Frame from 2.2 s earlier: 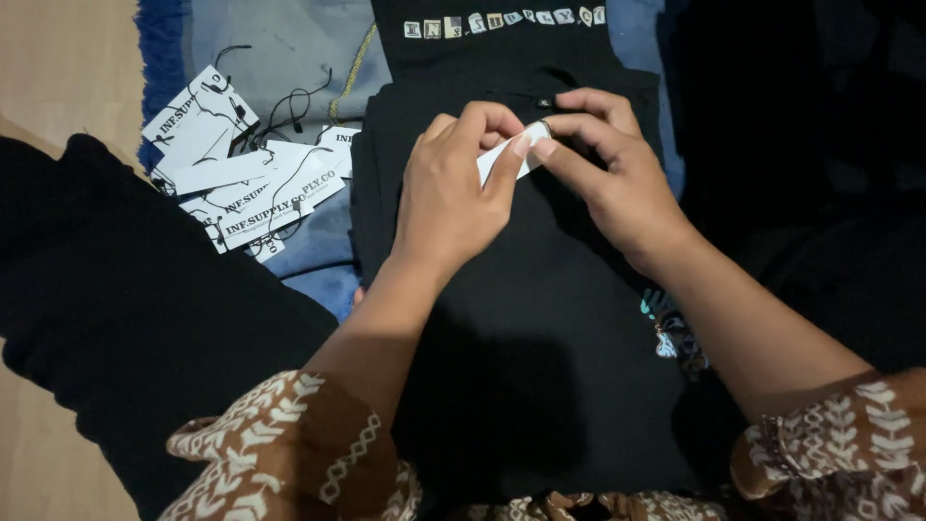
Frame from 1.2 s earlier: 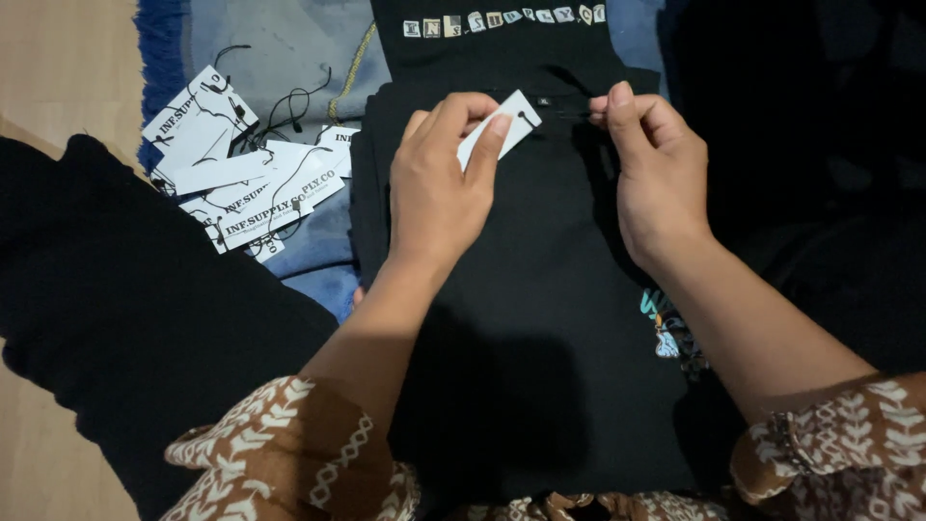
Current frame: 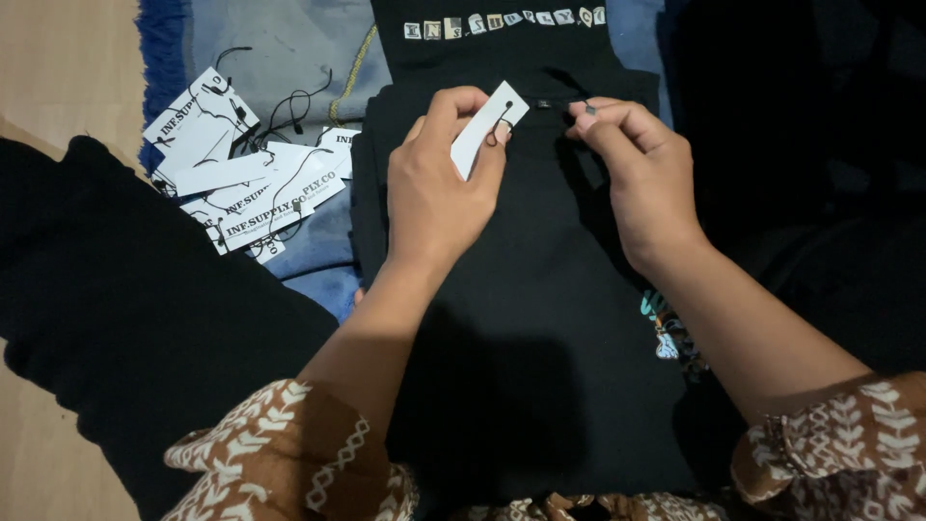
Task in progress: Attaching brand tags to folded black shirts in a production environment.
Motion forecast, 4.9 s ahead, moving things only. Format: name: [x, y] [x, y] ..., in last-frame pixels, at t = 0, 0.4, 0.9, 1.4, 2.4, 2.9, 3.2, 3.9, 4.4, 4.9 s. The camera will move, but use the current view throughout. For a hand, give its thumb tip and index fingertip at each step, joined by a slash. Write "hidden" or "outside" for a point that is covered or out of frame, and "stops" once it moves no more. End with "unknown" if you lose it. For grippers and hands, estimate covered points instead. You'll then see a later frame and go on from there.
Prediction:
white brand tag with black string: [488, 130] [491, 131] [470, 119] [440, 122] [420, 163] [404, 164] [407, 169] [408, 168] [405, 167] [401, 165]
left hand: [497, 137]/[489, 110] [504, 136]/[496, 110] [478, 117]/[475, 92] [445, 144]/[450, 98] [573, 141]/[573, 127] [537, 113]/[532, 109] [535, 104]/[536, 96] [538, 117]/[543, 82] [539, 118]/[544, 84] [536, 116]/[544, 92]
right hand: [586, 122]/[575, 139] [544, 156]/[550, 132] [612, 110]/[601, 113] [649, 115]/[655, 101] [582, 130]/[593, 111] [568, 128]/[569, 93] [567, 106]/[562, 95] [567, 109]/[566, 108] [569, 109]/[566, 106] [572, 117]/[570, 89]

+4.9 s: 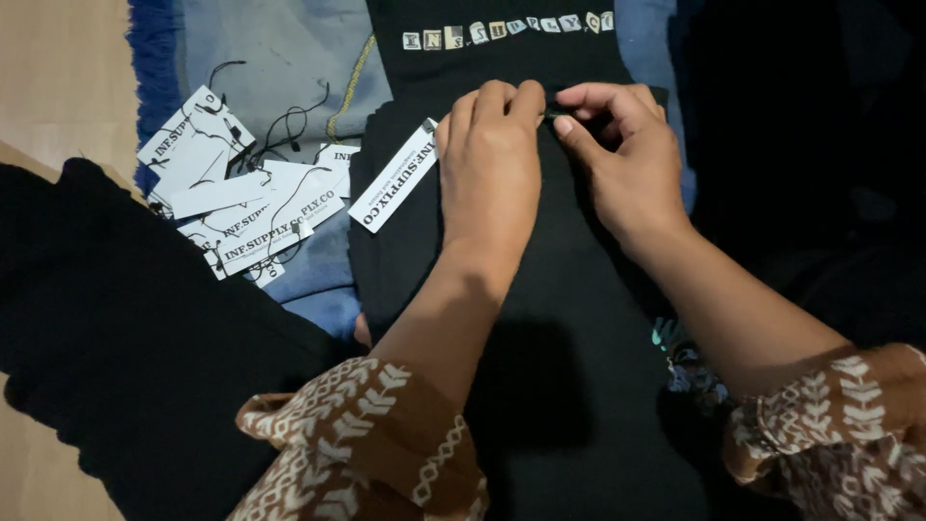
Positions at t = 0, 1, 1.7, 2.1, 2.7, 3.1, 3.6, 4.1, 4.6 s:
white brand tag with black string: [395, 177] [392, 175] [389, 175] [388, 174] [388, 174] [390, 174] [388, 174] [420, 171] [544, 164]
left hand: [529, 130]/[536, 106] [538, 123]/[545, 112] [532, 127]/[542, 113] [536, 124]/[541, 115] [540, 127]/[541, 121] [539, 127]/[541, 120] [536, 123]/[532, 115] [520, 131]/[517, 124] [524, 166]/[517, 122]
right hand: [564, 130]/[562, 103] [564, 129]/[562, 113] [579, 131]/[563, 113] [579, 133]/[563, 113] [564, 130]/[561, 115] [562, 122]/[564, 124] [615, 106]/[602, 106] [664, 133]/[663, 121] [598, 156]/[592, 150]

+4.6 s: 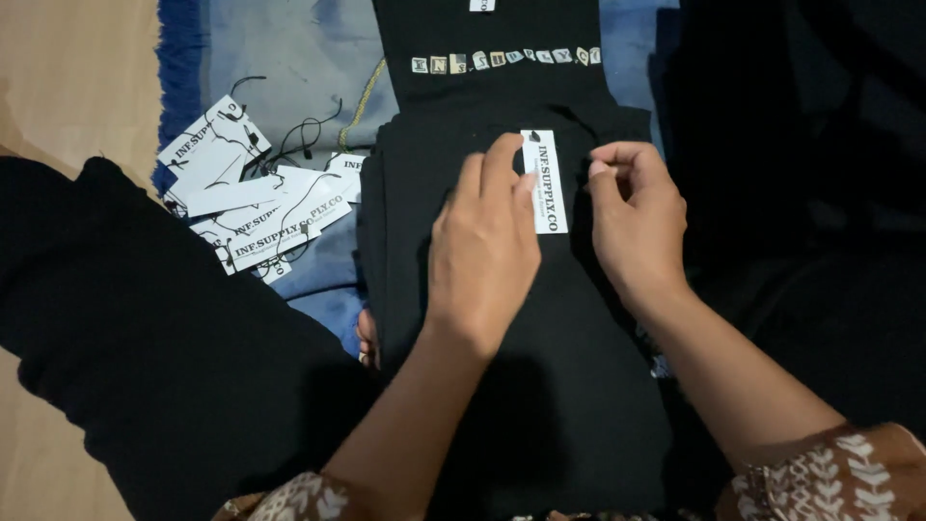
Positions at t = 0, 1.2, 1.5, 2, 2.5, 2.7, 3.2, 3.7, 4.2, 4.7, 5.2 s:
white brand tag with black string: [544, 181] [551, 177] [549, 162] [539, 150] [535, 152] [533, 148] [528, 144] stops
left hand: [524, 182]/[518, 137] [571, 188]/[548, 159] [566, 170]/[552, 156] [546, 152]/[537, 156] [527, 145]/[532, 177] [521, 143]/[524, 168] [510, 140]/[522, 164] [519, 141]/[526, 161] [518, 137]/[523, 153] stops
right hand: [600, 171]/[594, 165] [596, 191]/[605, 176] [599, 176]/[605, 176] [537, 206]/[554, 198] [533, 201]/[551, 202] [524, 213]/[541, 210] [501, 211]/[536, 204] [510, 226]/[547, 223] [509, 230]/[551, 225] [512, 225]/[549, 211] [523, 193]/[554, 156]

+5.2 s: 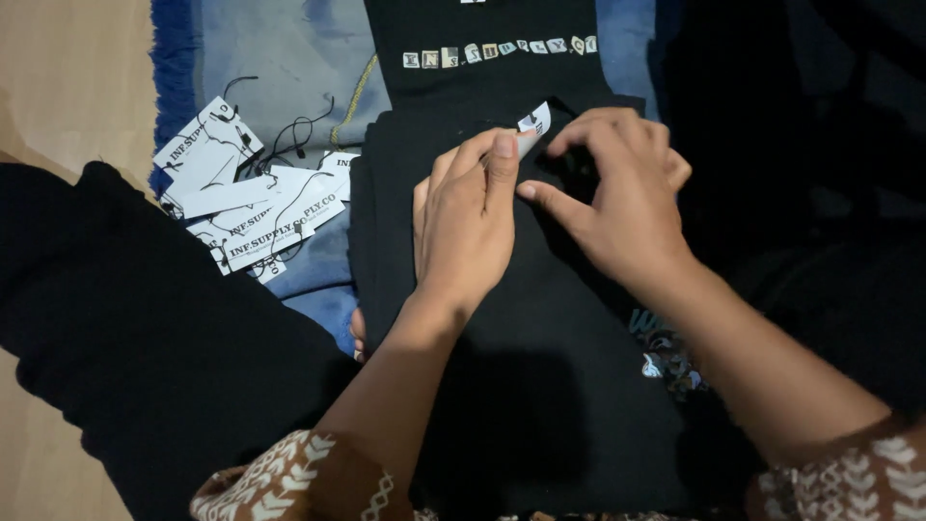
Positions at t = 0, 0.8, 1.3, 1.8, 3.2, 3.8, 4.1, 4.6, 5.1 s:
white brand tag with black string: [530, 136] [530, 141] [530, 142] [529, 141] [530, 146] [536, 149] [532, 155] [529, 135] [528, 136]
left hand: [513, 135]/[517, 150] [516, 152]/[534, 153] [514, 153]/[532, 152] [520, 136]/[526, 156] [527, 143]/[530, 149] [536, 161]/[534, 156] [540, 178]/[537, 158] [511, 138]/[527, 143] [514, 141]/[526, 144]
right hand: [523, 191]/[554, 152] [526, 212]/[526, 172] [528, 206]/[547, 160] [518, 214]/[536, 208] [522, 208]/[534, 188] [564, 155]/[579, 98] [599, 164]/[598, 93] [579, 200]/[558, 134] [571, 200]/[552, 130]

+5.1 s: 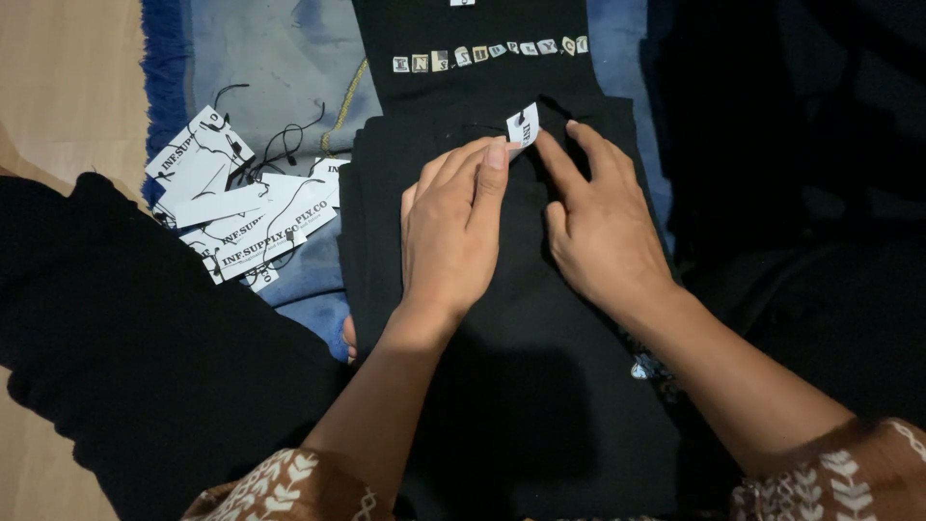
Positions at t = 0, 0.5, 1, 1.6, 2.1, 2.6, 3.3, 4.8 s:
white brand tag with black string: [519, 137] [520, 161] [522, 164] [523, 169] [522, 170] [519, 169] [522, 172] [480, 145]
folded black shirt with teal cartoon print: [515, 317] [515, 317] [515, 317] [515, 320] [514, 316] [513, 316] [514, 318] [498, 293]
left hand: [500, 146]/[516, 148] [546, 177]/[528, 162] [558, 213]/[527, 178] [404, 178]/[352, 167] [402, 157]/[359, 157] [384, 128]/[375, 137] [389, 163]/[351, 105] [356, 166]/[329, 154]
right hand: [562, 202]/[541, 133] [560, 214]/[530, 185] [579, 185]/[565, 145] [614, 168]/[647, 153] [620, 152]/[651, 134] [622, 144]/[640, 105] [622, 148]/[645, 137] [570, 182]/[595, 188]

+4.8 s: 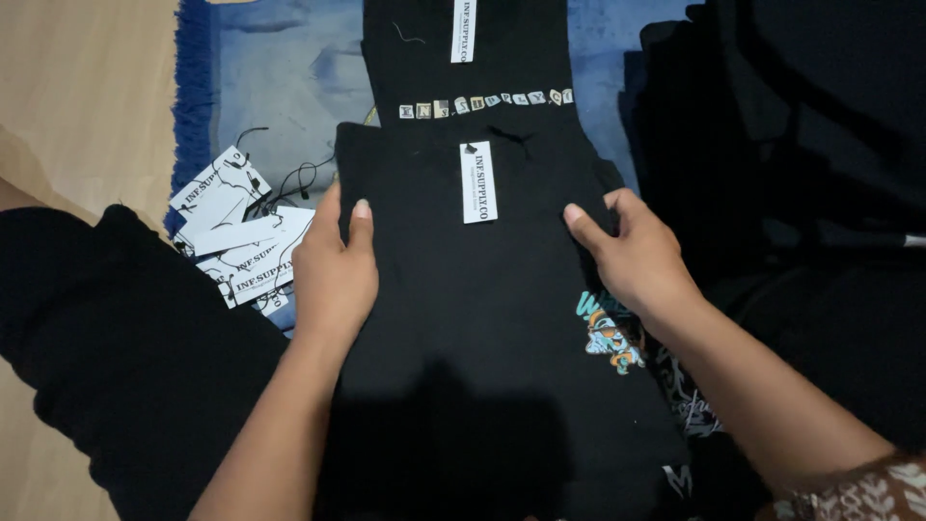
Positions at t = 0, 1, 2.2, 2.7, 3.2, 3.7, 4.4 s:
white brand tag with black string: [477, 181] [505, 71] outside stops
folded black shirt with teal cartoon print: [492, 318] [492, 200] [488, 86] [477, 72] stops
left hand: [361, 198]/[336, 185] [378, 169]/[399, 136] [406, 199]/[392, 144] [394, 151]/[335, 163] [455, 229]/[445, 181] [480, 240]/[478, 203] [307, 255]/[289, 247]
right hand: [561, 216]/[585, 221] [628, 179]/[600, 115] [602, 194]/[588, 151] [576, 163]/[636, 137] [521, 225]/[526, 176] [515, 243]/[498, 206] [528, 243]/[516, 224]

